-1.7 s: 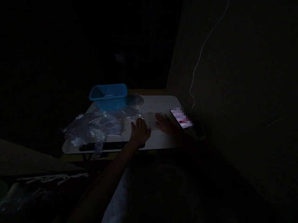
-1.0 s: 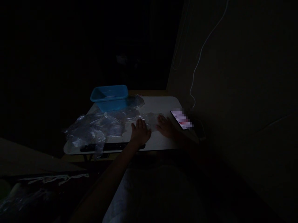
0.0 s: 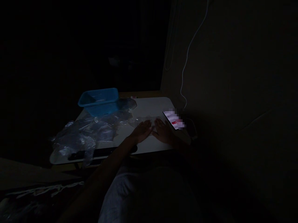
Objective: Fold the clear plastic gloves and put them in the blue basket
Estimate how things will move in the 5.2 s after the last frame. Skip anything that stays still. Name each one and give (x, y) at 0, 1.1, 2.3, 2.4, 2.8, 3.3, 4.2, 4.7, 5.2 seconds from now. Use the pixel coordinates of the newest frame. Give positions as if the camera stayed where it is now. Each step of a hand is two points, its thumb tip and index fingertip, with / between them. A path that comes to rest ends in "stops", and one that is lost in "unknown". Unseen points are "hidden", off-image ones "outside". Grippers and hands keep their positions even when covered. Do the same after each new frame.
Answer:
clear plastic glove: (148, 123) (146, 126) (147, 125) (145, 126) (147, 126) (148, 126) (147, 134) (147, 135) (146, 128)
left hand: (151, 128)/(151, 124) (136, 121)/(133, 113) (141, 125)/(138, 119) (142, 125)/(138, 118) unknown
right hand: (151, 132)/(154, 122) (151, 132)/(154, 122) (153, 129)/(150, 122) (149, 131)/(146, 124) (154, 126)/(154, 120) (157, 129)/(153, 125) (150, 154)/(148, 147) (149, 147)/(149, 147) (151, 125)/(153, 128)

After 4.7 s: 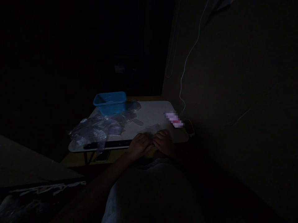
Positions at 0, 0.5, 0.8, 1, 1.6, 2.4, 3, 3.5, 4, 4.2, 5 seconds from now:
clear plastic glove: (150, 131) (150, 123) (151, 118) (152, 122) (151, 124) stops
left hand: (152, 145)/(152, 142) (145, 121)/(143, 122) (139, 107)/(141, 113) (143, 116)/(144, 119) (145, 121)/(142, 116) (143, 118)/(144, 120) (146, 125)/(145, 121) (146, 124)/(145, 122) stops
right hand: (152, 142)/(152, 142) (155, 122)/(156, 124) (157, 114)/(158, 117) (157, 116)/(157, 120) unknown

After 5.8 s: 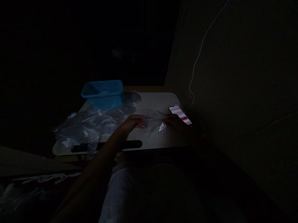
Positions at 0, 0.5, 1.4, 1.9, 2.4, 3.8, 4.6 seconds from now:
clear plastic glove: (154, 122) (152, 122) (153, 123) (151, 126) (149, 129) (150, 129) (154, 129)
left hand: (144, 120)/(145, 119) (136, 120)/(136, 119) (145, 127)/(148, 125) (140, 124)/(142, 126) (138, 122)/(142, 120) (140, 126)/(143, 126) (148, 128)/(152, 119)
right hand: (164, 119)/(164, 121) (163, 119)/(166, 124) (163, 119)/(163, 123) (162, 122)/(160, 120) (161, 127)/(158, 121) (159, 129)/(156, 120) (158, 135)/(158, 123)

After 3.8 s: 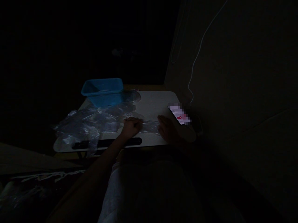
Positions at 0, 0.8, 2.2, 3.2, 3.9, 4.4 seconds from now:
left hand: (140, 124)/(142, 124) (148, 126)/(152, 117) (158, 131)/(157, 124) (149, 129)/(148, 122) (143, 128)/(142, 121) (142, 128)/(138, 119)
right hand: (158, 126)/(156, 118) (157, 133)/(158, 121) (152, 140)/(155, 124) stops

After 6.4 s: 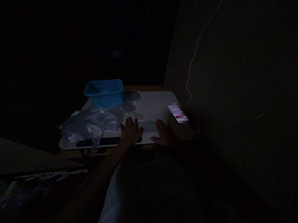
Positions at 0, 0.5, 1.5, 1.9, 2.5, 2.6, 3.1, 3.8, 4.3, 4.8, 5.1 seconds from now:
clear plastic glove: (149, 126) (149, 126) (149, 126) (149, 125) (149, 121) (148, 119) (148, 114) (148, 114) (149, 118) stops
left hand: (141, 128)/(136, 118) (142, 127)/(136, 118) (139, 127)/(137, 117) (139, 127)/(137, 119) (149, 120)/(145, 124) (148, 117)/(146, 120) (145, 112)/(144, 115) (144, 115)/(144, 115) (143, 116)/(145, 115) (144, 116)/(145, 116) (142, 115)/(145, 112)
right hand: (151, 138)/(155, 123) (152, 138)/(155, 122) (156, 124)/(154, 115) (156, 125)/(156, 123) (150, 112)/(151, 112) (152, 109)/(152, 110) (151, 113)/(152, 115) (152, 113)/(152, 114) (154, 115)/(151, 115) (154, 114)/(152, 112) (155, 116)/(153, 107)

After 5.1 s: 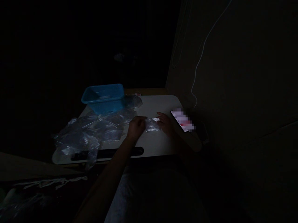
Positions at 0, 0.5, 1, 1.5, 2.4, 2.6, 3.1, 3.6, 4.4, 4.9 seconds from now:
left hand: (144, 122)/(147, 119) (150, 126)/(150, 120) (149, 127)/(149, 119) (149, 127)/(148, 119) (149, 127)/(148, 119) (150, 127)/(149, 119) (150, 127)/(148, 119) (150, 126)/(148, 119) (159, 123)/(155, 118) (159, 124)/(155, 118)
right hand: (158, 122)/(156, 113) (162, 119)/(158, 112) (149, 127)/(148, 119) (149, 127)/(149, 120) (149, 127)/(151, 119) (151, 127)/(153, 119) (151, 128)/(154, 119) (149, 133)/(154, 119) stops

